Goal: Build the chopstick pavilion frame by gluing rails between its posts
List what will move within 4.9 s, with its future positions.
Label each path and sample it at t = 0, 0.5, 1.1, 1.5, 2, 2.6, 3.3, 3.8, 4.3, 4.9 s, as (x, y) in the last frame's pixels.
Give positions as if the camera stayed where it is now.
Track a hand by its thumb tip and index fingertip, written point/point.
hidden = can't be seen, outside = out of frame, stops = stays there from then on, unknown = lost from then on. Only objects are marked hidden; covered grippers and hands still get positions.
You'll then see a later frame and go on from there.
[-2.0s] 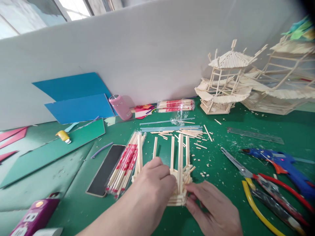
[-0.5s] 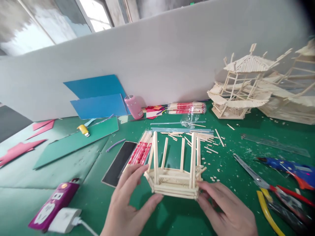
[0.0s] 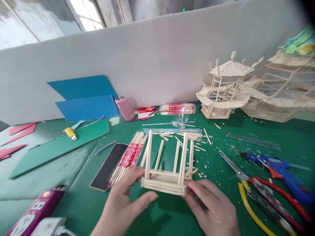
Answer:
hexagonal chopstick pavilion frame: (166, 174) (161, 176) (149, 171) (148, 169) (160, 168) (172, 178) (172, 182) stops
left hand: (153, 191)/(151, 174) (136, 185)/(139, 176) (120, 177)/(127, 171) (121, 173)/(126, 168) (137, 178)/(139, 172) (182, 203)/(169, 195) (182, 211)/(174, 202) (179, 211)/(172, 204) stops
right hand: (190, 193)/(185, 184) (174, 200)/(168, 189) (150, 198)/(142, 195) (147, 206)/(138, 207) (175, 195)/(173, 190) (216, 179)/(211, 176) (181, 192)/(175, 189) (179, 190)/(180, 199) (180, 190)/(179, 198) (180, 193)/(176, 196)

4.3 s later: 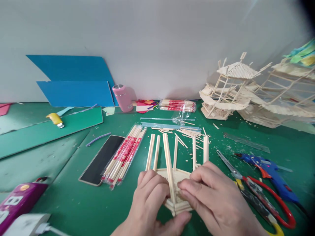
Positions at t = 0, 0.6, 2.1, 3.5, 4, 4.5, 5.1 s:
hexagonal chopstick pavilion frame: (176, 178) (176, 179) (171, 160) (173, 159) (173, 158) (183, 156) (186, 153)
left hand: (185, 209)/(178, 202) (185, 209)/(177, 204) (171, 182)/(166, 176) (164, 183)/(165, 180) (164, 184)/(165, 180) (167, 185)/(166, 182) (168, 186)/(167, 183)
right hand: (187, 188)/(185, 196) (187, 191)/(182, 194) (193, 177)/(193, 157) (191, 182)/(188, 178) (192, 182)/(190, 175) (169, 190)/(168, 174) (158, 179)/(155, 175)

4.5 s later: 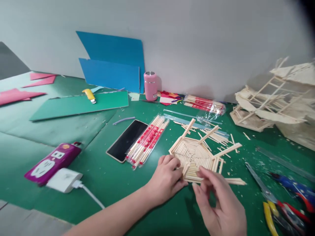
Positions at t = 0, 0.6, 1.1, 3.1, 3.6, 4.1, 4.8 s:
hexagonal chopstick pavilion frame: (196, 156) (200, 155) (200, 155) (184, 158) (191, 161) (199, 169) (202, 171)
right hand: (197, 186)/(198, 171) (187, 172)/(183, 167) (187, 172)/(184, 168) unknown

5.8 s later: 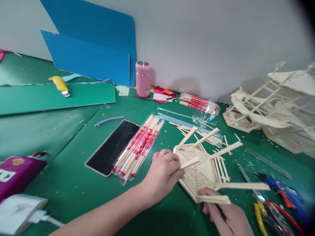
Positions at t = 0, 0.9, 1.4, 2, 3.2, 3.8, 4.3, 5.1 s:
hexagonal chopstick pavilion frame: (198, 168) (182, 154) (179, 152) (178, 153) (172, 156) stops
left hand: (183, 170)/(182, 176) (212, 154)/(205, 170) (208, 146)/(201, 163) (206, 147)/(200, 164) (192, 151)/(188, 160) (167, 170)/(169, 161) (182, 195)/(186, 195) (185, 195)/(189, 199)

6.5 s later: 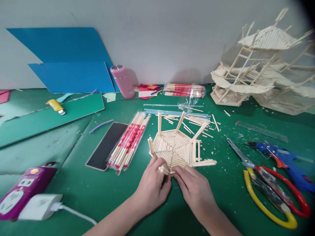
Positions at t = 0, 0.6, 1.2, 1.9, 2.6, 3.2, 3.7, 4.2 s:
hexagonal chopstick pavilion frame: (174, 147) (174, 148) (173, 148) (174, 147) (173, 147) (169, 152) (171, 150) (173, 148)
right hand: (177, 174)/(171, 171) (177, 175)/(171, 171) (177, 177)/(170, 171) (178, 179)/(172, 169) (170, 171)/(166, 175) (172, 170)/(168, 172) (173, 169)/(169, 172) (172, 173)/(166, 172)

